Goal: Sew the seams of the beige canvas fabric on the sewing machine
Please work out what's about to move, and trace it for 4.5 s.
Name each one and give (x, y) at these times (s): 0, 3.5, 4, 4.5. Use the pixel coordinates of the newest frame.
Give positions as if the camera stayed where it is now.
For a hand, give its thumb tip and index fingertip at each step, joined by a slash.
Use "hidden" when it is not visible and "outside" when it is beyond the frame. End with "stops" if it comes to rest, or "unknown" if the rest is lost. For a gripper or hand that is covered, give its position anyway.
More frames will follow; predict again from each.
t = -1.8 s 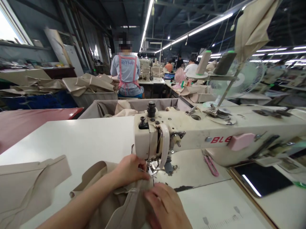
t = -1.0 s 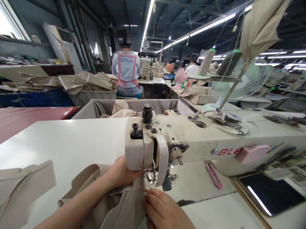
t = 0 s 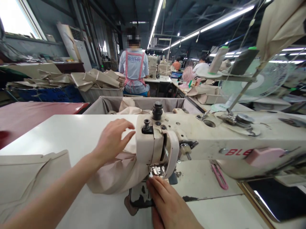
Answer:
beige canvas fabric piece: (120, 169) hidden outside (123, 204)

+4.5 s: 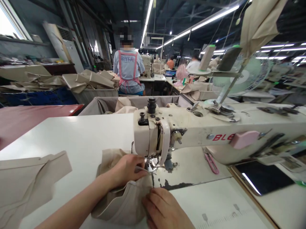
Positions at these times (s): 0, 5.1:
beige canvas fabric piece: (22, 184) outside
left hand: (145, 173)/(143, 173) outside

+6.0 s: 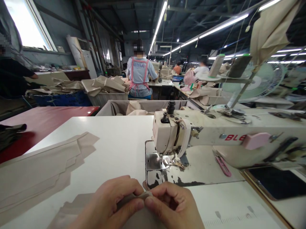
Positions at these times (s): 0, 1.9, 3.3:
beige canvas fabric piece: (127, 215) (127, 175) (127, 179)
left hand: (144, 200)/(139, 210) (157, 161)/(157, 155) (170, 194)/(173, 193)
right hand: (145, 199)/(146, 204) (168, 167)/(163, 171) (167, 190)/(164, 195)

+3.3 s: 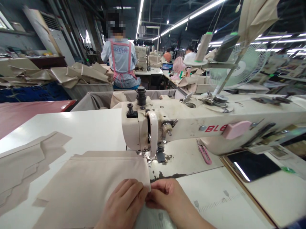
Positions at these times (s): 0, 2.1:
beige canvas fabric piece: (93, 188) (117, 189)
left hand: (145, 197)/(150, 194) (127, 189)/(138, 180)

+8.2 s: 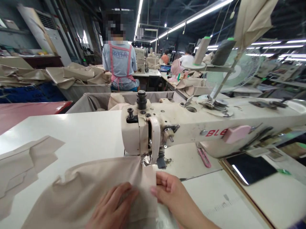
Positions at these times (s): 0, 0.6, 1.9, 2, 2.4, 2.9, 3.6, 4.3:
beige canvas fabric piece: (93, 194) (92, 190) (89, 178) (92, 176) (89, 175) (84, 177) (80, 176) (81, 176)
left hand: (124, 208)/(138, 193) (143, 168)/(141, 173) unknown
right hand: (145, 195)/(142, 182) (144, 189)/(140, 177) (149, 189)/(140, 176) (149, 188)/(139, 175) (158, 195)/(146, 188) (157, 197)/(141, 181) (157, 189)/(142, 173) (156, 190)/(142, 172)

